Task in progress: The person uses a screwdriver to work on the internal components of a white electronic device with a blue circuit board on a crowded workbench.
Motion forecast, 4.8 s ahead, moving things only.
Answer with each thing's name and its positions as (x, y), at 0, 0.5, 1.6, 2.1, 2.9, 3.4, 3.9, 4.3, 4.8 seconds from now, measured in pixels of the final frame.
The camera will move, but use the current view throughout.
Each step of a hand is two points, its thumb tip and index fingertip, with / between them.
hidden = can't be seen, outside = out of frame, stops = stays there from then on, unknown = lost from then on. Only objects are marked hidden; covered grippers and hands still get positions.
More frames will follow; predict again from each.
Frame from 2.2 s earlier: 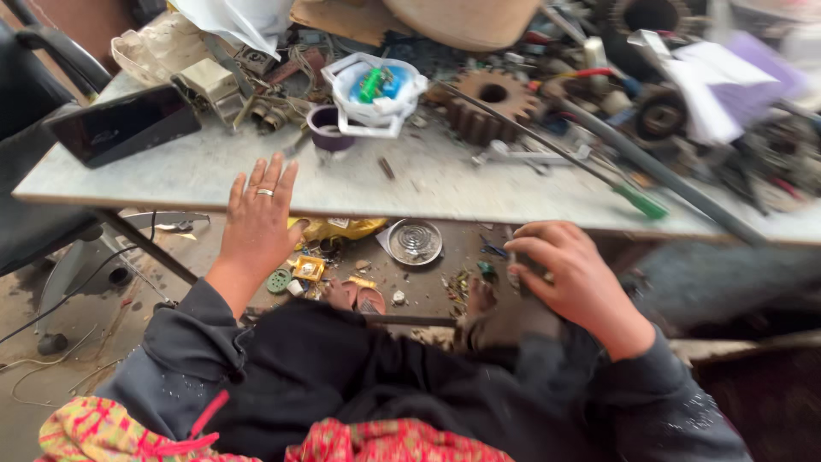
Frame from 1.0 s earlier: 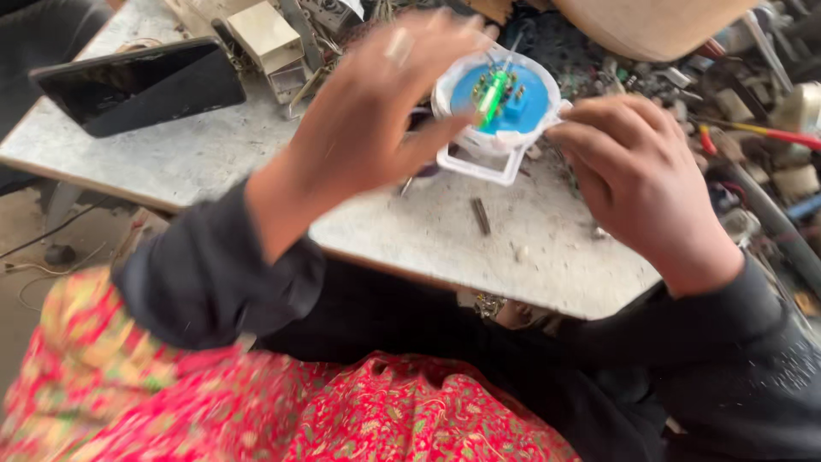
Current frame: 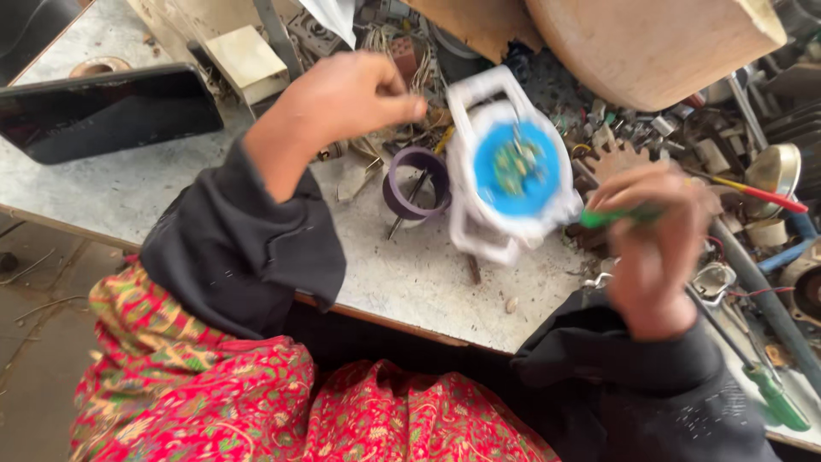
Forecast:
white hinged device with blue circuit board: (511, 171) (521, 197) (524, 208) (542, 194) (530, 103) (516, 74) (528, 133) (513, 213) (512, 209)
small screwdriver with translucent green handle: (603, 218) (594, 220) (601, 355) (537, 322) (559, 236) (624, 216) (709, 191) hidden hidden
purple plastic ring: (417, 185) (413, 129) (428, 85) stops
long screwdriver with green handle: (734, 340) (734, 340) (734, 340) (734, 340) (734, 340) (734, 340) (734, 340) (677, 301) (757, 313)
left hand: (425, 98)/(391, 93) (397, 108)/(403, 97) (489, 147)/(457, 126) (490, 154)/(483, 132) (459, 72)/(471, 30) (430, 44)/(450, 12) (459, 83)/(482, 68) (477, 160)/(495, 144) (474, 152)/(493, 135)
right hand: (618, 215)/(622, 200) (505, 253)/(503, 229) (565, 360)/(533, 324) (515, 344)/(498, 348) (498, 257)/(475, 233) (501, 222)/(484, 192) (672, 139)/(657, 117) (663, 291)/(675, 275) (715, 279)/(728, 267)

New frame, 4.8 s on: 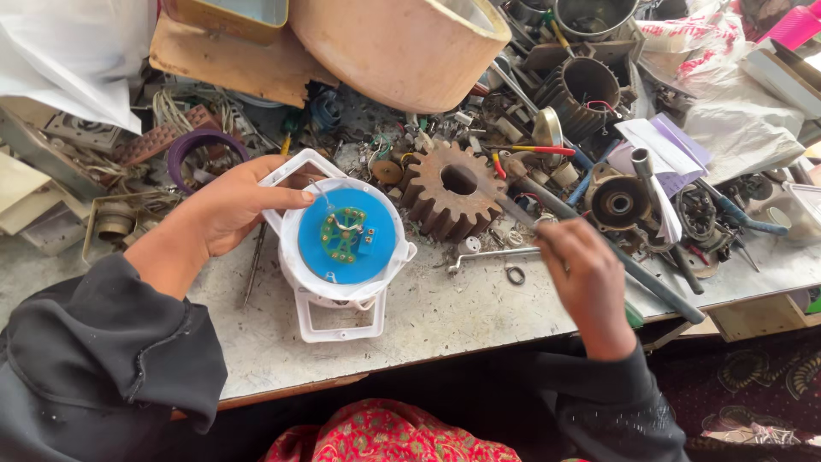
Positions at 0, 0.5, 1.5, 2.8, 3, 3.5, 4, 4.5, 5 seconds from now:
small screwdriver with translucent green handle: hidden hidden hidden (446, 244) (457, 224) (479, 200) (431, 245) (429, 224) (426, 215)
long screwdriver with green handle: (562, 259) (511, 172) (541, 162) (545, 149) stops
left hand: (308, 200)/(324, 178) (313, 196)/(320, 175) (302, 183)/(310, 176) (303, 210)/(312, 184) (311, 232)/(311, 168) (334, 238)/(343, 207) (320, 208)/(337, 184) (322, 223)/(332, 202) (330, 234)/(340, 208)
right hand: (533, 242)/(539, 229) (511, 179)/(515, 167) (488, 149)/(484, 134) (427, 271)/(421, 230) (446, 229)/(449, 200) (510, 178)/(505, 168) (449, 214)/(441, 208) (454, 199)/(441, 191) (455, 192)/(441, 180)

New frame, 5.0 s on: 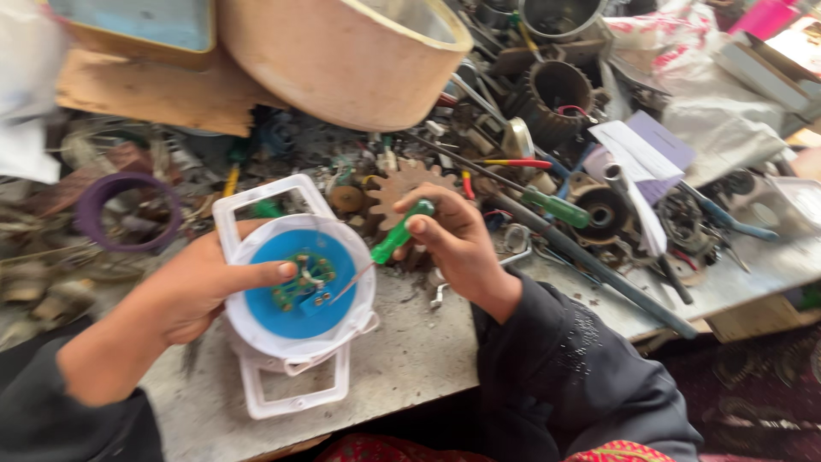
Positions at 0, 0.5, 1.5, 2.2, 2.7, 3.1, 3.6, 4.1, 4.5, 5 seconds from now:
white hinged device with blue circuit board: (298, 294) (301, 295) (311, 293) (310, 295) (312, 295) (313, 296) (315, 294) (320, 292) (320, 290) (295, 280)
small screwdriver with translucent green handle: (390, 245) (383, 226) (386, 264) (389, 297) (386, 295) (367, 300) (343, 315) (310, 318) (336, 306) (344, 277)
left hand: (289, 272)/(300, 241) (292, 275)/(305, 239) (291, 267)/(304, 236) (296, 268)/(306, 241) (297, 265)/(306, 240) (298, 267)/(305, 245) (304, 271)/(309, 256) (306, 264)/(308, 259) (307, 262)/(305, 259) (284, 244)/(278, 219)
right hand: (417, 220)/(403, 207) (420, 212)/(403, 187) (426, 256)/(426, 229) (426, 300)/(430, 258) (425, 303)/(430, 260) (401, 312)/(410, 266) (360, 329)/(369, 279) (325, 328)/(294, 272) (335, 313)/(351, 273) (350, 281)/(380, 252)

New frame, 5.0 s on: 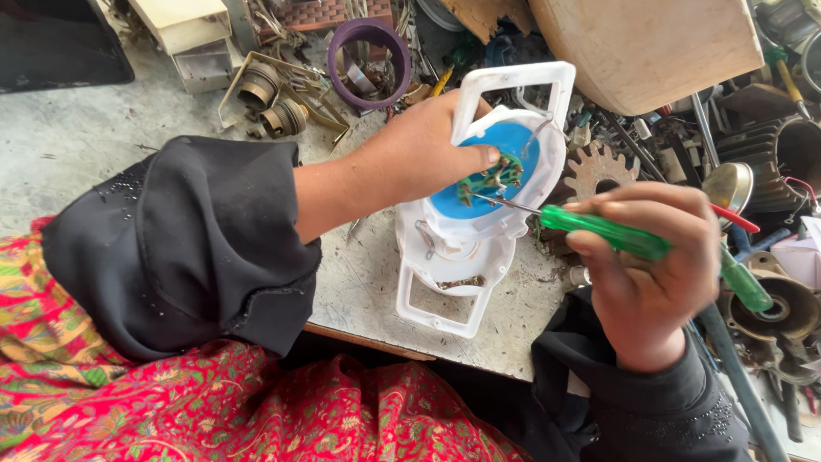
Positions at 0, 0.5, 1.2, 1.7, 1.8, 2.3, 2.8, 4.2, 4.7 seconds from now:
white hinged device with blue circuit board: (475, 199) (479, 198) (474, 193) (479, 197) (479, 198) (484, 193) (490, 184) (476, 186) (484, 185)
small screwdriver with translucent green handle: (571, 222) (558, 244) (533, 268) (533, 266) (533, 266) (526, 260) (531, 255) (535, 252) (512, 252)
left hand: (489, 159)/(488, 132) (491, 165)/(478, 133) (473, 156)/(490, 122) (483, 164)/(497, 134) (483, 167)/(499, 132) (485, 168)/(508, 109) (487, 163)/(498, 109) (478, 154)/(495, 101) (483, 156)/(504, 104)
right hand: (576, 229)/(633, 216) (559, 260)/(555, 224) (535, 289)/(506, 227) (535, 288)/(505, 225) (536, 287)/(505, 224) (520, 272)/(492, 230) (530, 273)/(500, 214) (523, 263)/(522, 234) (521, 254)/(498, 259)

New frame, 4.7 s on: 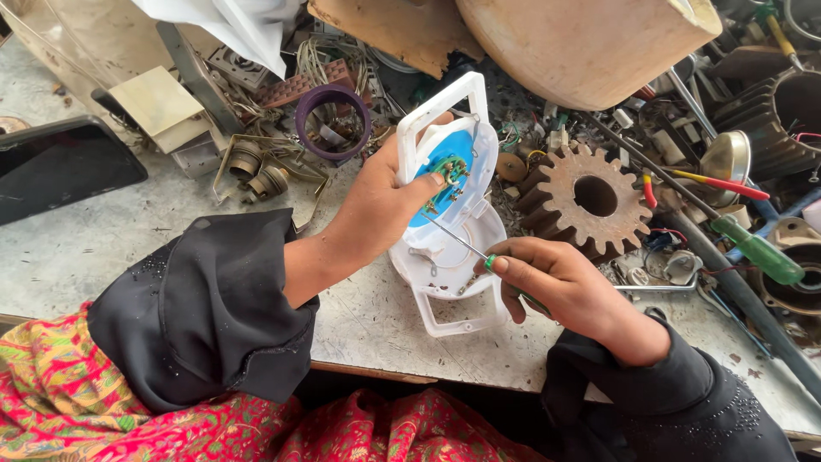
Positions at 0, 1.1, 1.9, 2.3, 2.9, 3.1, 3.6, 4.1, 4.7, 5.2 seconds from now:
white hinged device with blue circuit board: (449, 205) (450, 207) (452, 210) (452, 215) (466, 217) (471, 216) (464, 208) (466, 208) (462, 206) (445, 198)
small screwdriver with translucent green handle: (493, 263) (506, 256) (509, 255) (514, 253) (527, 253) (524, 248) (530, 249) (523, 249) (535, 240) (534, 236)
left hand: (441, 180)/(452, 129) (444, 186)/(451, 141) (447, 188)/(452, 147) (457, 178)/(460, 134) (454, 206)/(466, 126) (461, 214)/(475, 121) (432, 194)/(453, 125) (433, 198)/(454, 127) (431, 200)/(450, 130) (442, 196)/(441, 138)
right hand: (499, 264)/(482, 271) (496, 268)/(494, 240) (508, 256)/(496, 260) (516, 249)/(497, 262) (529, 245)/(508, 263) (526, 241)/(508, 259) (533, 244)/(510, 257) (527, 239)/(505, 256) (521, 262)/(506, 229) (523, 258)/(511, 228)

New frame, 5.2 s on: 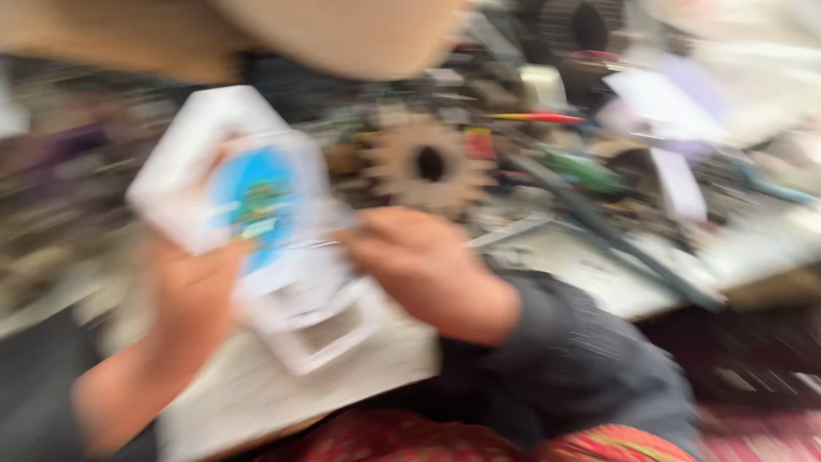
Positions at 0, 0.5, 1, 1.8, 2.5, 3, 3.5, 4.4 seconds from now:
white hinged device with blue circuit board: (263, 225) (273, 224) (263, 225) (258, 223) (250, 226) (242, 227) (261, 221) (277, 230)
small screwdriver with translucent green handle: (366, 234) (364, 230) (342, 240) (353, 232) (352, 225) (340, 229) (390, 260) (344, 264)
left hand: (258, 224)/(232, 162) (247, 253)/(214, 172) (219, 238)/(230, 158) (185, 222)/(225, 144) (159, 227)/(233, 162) (177, 230)/(218, 163) (260, 240)/(219, 183) (266, 265)/(237, 139)
right hand: (363, 261)/(337, 237) (370, 252)/(333, 216) (358, 258)/(324, 220) (353, 252)/(336, 218) (349, 245)/(352, 219) (337, 248)/(340, 223) (337, 255)/(343, 234) (302, 262)/(298, 238)

